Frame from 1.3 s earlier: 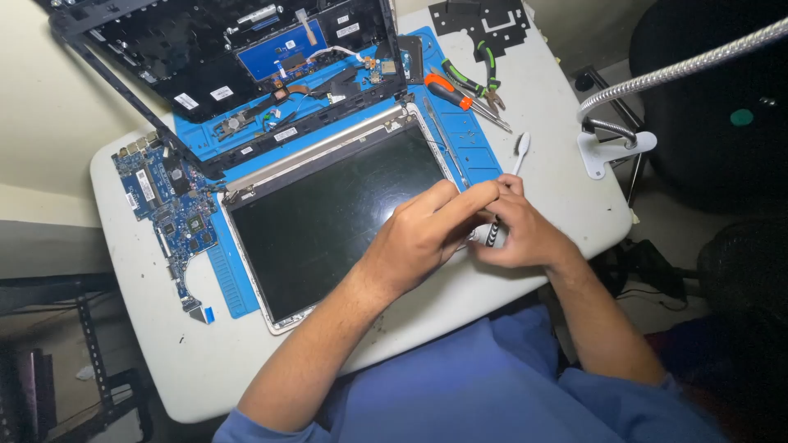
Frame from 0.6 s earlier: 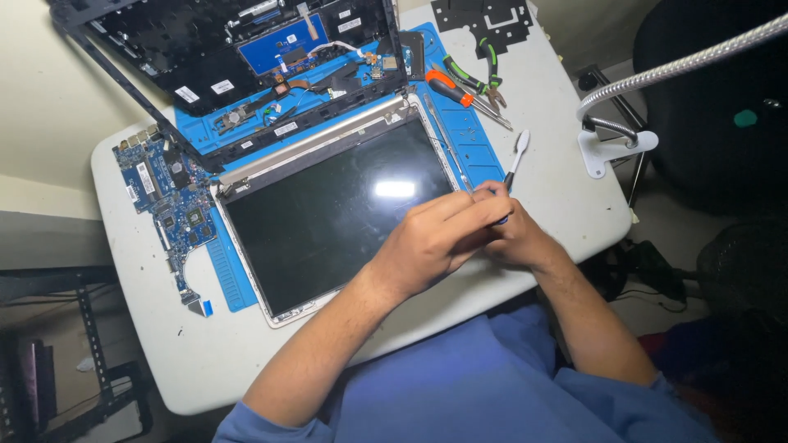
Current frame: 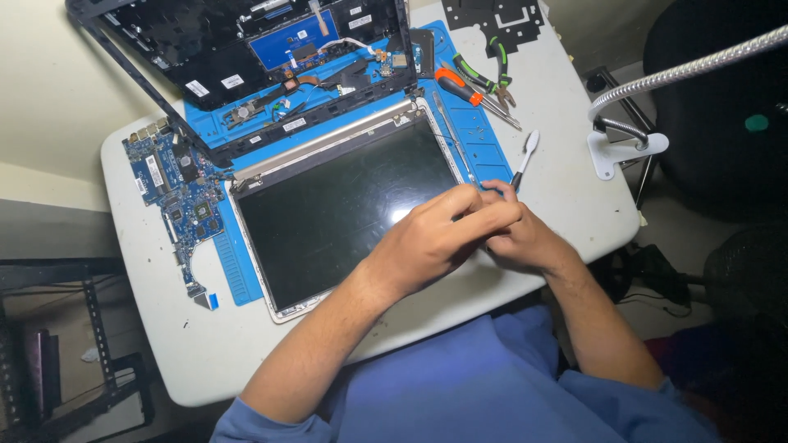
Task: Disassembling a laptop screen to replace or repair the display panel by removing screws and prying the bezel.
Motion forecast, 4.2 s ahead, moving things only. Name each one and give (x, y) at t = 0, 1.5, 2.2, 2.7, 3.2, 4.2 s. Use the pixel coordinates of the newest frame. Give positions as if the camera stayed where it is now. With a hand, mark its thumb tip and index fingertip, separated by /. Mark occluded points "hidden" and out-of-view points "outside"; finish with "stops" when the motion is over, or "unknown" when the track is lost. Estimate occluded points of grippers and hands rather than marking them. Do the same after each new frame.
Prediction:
black precision screwdriver with blue cap: hidden (371, 201) (334, 199) (284, 215) (206, 315) (200, 334)
left hand: (491, 219)/(518, 214) (335, 182)/(312, 176) (292, 189)/(266, 185) (232, 214)/(200, 212) (187, 309)/(159, 303) (212, 326)/(194, 314)
right hand: (470, 234)/(468, 223) (453, 232)/(459, 204) (485, 161)/(488, 153) (492, 142)/(480, 133) (418, 220)/(422, 204) (325, 303)/(309, 293)

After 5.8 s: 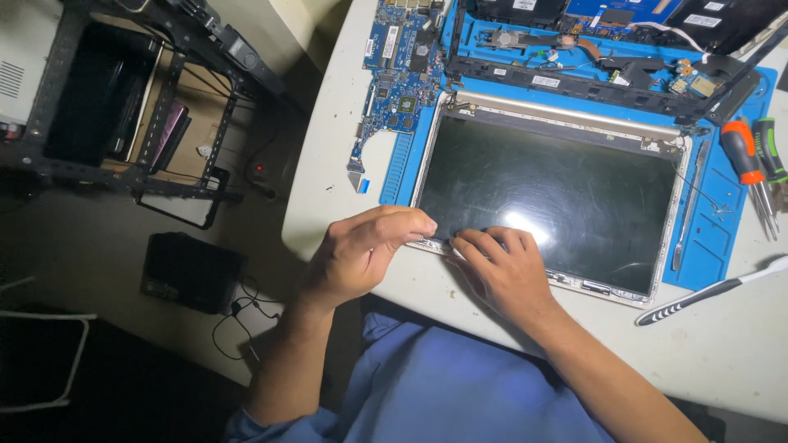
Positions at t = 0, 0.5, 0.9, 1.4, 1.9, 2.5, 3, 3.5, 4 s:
black precision screwdriver with blue cap: (419, 234) (426, 237) (432, 239) (433, 234) (431, 222) (400, 219) (377, 217) (363, 189) (425, 192)
left hand: (416, 233)/(435, 230) (436, 224)/(420, 220) (426, 242)/(447, 233) (430, 232)/(452, 216) (431, 227)/(445, 199) (438, 231)/(454, 208) (345, 209)/(312, 185) (324, 178)/(289, 181) (410, 212)/(421, 209)
right hand: (463, 258)/(456, 242) (443, 268)/(444, 235) (429, 245)/(435, 220) (438, 245)/(429, 189) (424, 244)/(423, 194) (433, 244)/(416, 203) (438, 246)/(438, 215) (558, 207)/(553, 210) (728, 238)/(729, 240)

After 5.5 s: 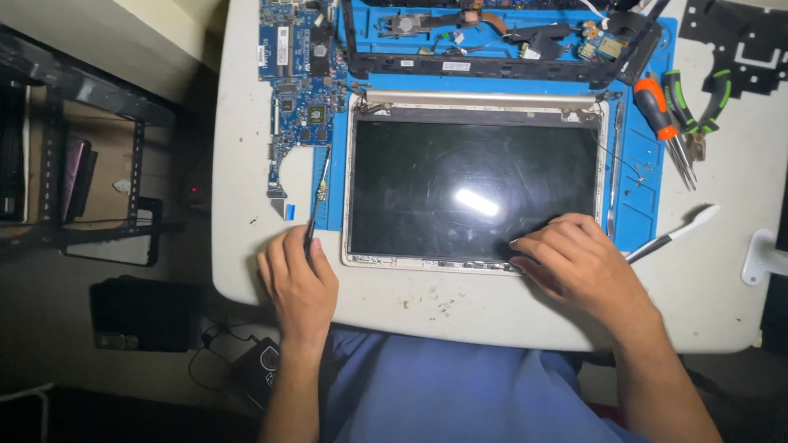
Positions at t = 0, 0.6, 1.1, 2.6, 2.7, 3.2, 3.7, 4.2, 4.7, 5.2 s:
left hand: (312, 240)/(305, 229) (336, 251)/(349, 240) (322, 250)/(331, 240) (309, 225)/(320, 221) (308, 227)/(320, 223) (310, 229)/(319, 224) (310, 234)/(314, 227) (306, 239)/(310, 228) (313, 235)/(315, 231) (336, 246)/(331, 231)
right hand: (515, 256)/(517, 245) (595, 248)/(607, 223) (640, 247)/(650, 227) (654, 239)/(651, 218) (651, 237)/(650, 219) (645, 238)/(644, 220) (643, 236)/(643, 221) (636, 239)/(632, 222) (502, 262)/(519, 231) (503, 255)/(508, 227)

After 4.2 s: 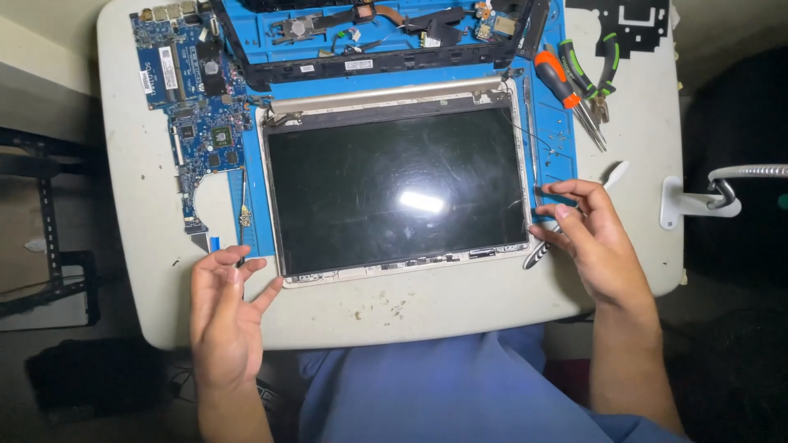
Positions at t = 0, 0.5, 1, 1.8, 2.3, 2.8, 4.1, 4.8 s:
flat metal pry tool: (533, 133) (533, 133) (533, 133) (533, 133) (533, 133) (533, 133) (561, 159) (300, 328)
left hand: (232, 272)/(236, 260) (238, 267)/(241, 262) (266, 274)/(259, 259) (357, 280)/(317, 256) (350, 279)/(313, 257) (343, 274)/(312, 256) (340, 271)/(317, 259) (292, 340)/(304, 314)
right hand: (559, 208)/(554, 193) (440, 255)/(451, 221) (441, 247)/(440, 219) (342, 149)/(339, 124) (324, 131)/(330, 110) (467, 147)/(475, 143) (556, 131)/(554, 120) (316, 281)/(323, 274)

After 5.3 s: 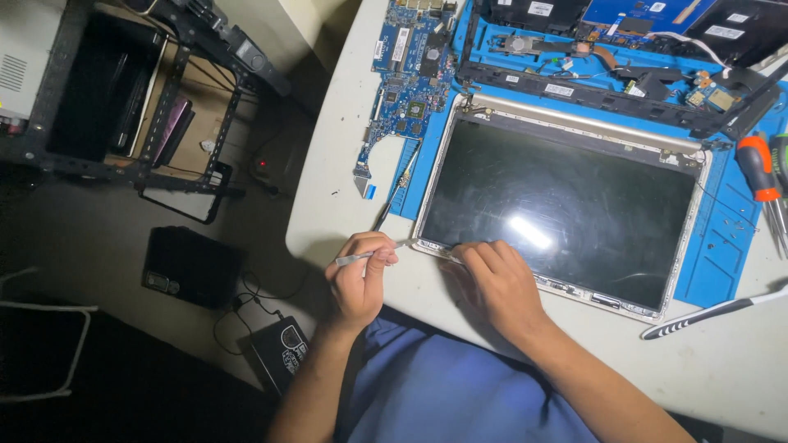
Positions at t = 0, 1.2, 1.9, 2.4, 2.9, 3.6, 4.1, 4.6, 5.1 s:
flat metal pry tool: (373, 252) (352, 243) (353, 263) (355, 272) (355, 262) (354, 258) (353, 280) (633, 274) (564, 256)
laptop LCD panel: (560, 207) (560, 207) (560, 207) (557, 208) (558, 205) (557, 214) (597, 197) (631, 123) (634, 59)
left hand: (383, 244)/(393, 258) (345, 238)/(363, 239) (356, 260)/(372, 257) (360, 268)/(363, 270) (347, 261)/(349, 264) (344, 257)/(347, 258) (339, 276)/(345, 276) (544, 266)/(556, 263) (534, 244)/(547, 244)
right hand: (459, 263)/(458, 257) (455, 261)/(448, 256) (448, 265)/(445, 259) (446, 265)/(442, 260) (450, 257)/(454, 238) (538, 263)/(526, 219) (594, 233)/(582, 238) (669, 110)/(690, 119) outside

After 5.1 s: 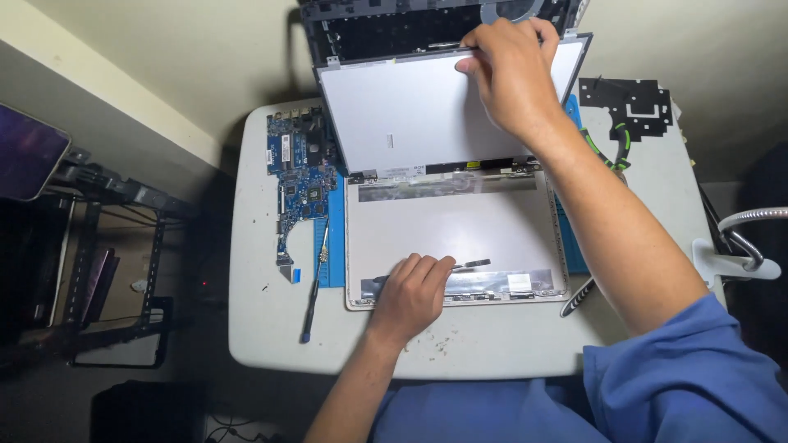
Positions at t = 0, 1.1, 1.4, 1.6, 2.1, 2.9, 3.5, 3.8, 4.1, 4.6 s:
flat metal pry tool: (431, 272) (429, 268) (450, 266) (469, 258) (573, 208) hidden hidden hidden hidden hidden
left hand: (441, 269)/(451, 265) (441, 268)/(450, 263) (451, 270)/(458, 267) (465, 272)/(452, 253) (435, 266)/(427, 257) (356, 184)/(337, 170) (337, 147)/(329, 134) (334, 135)/(332, 124) (337, 139)/(335, 130) (336, 141)/(333, 133)
right hand: (463, 58)/(468, 53) (509, 117)/(524, 85) (454, 278)/(454, 257) (511, 267)/(498, 267) (586, 226)/(578, 232) (557, 158)/(574, 141) (560, 128)/(560, 122) (557, 128)/(558, 122) (546, 132)/(560, 118) (484, 185)/(476, 174)

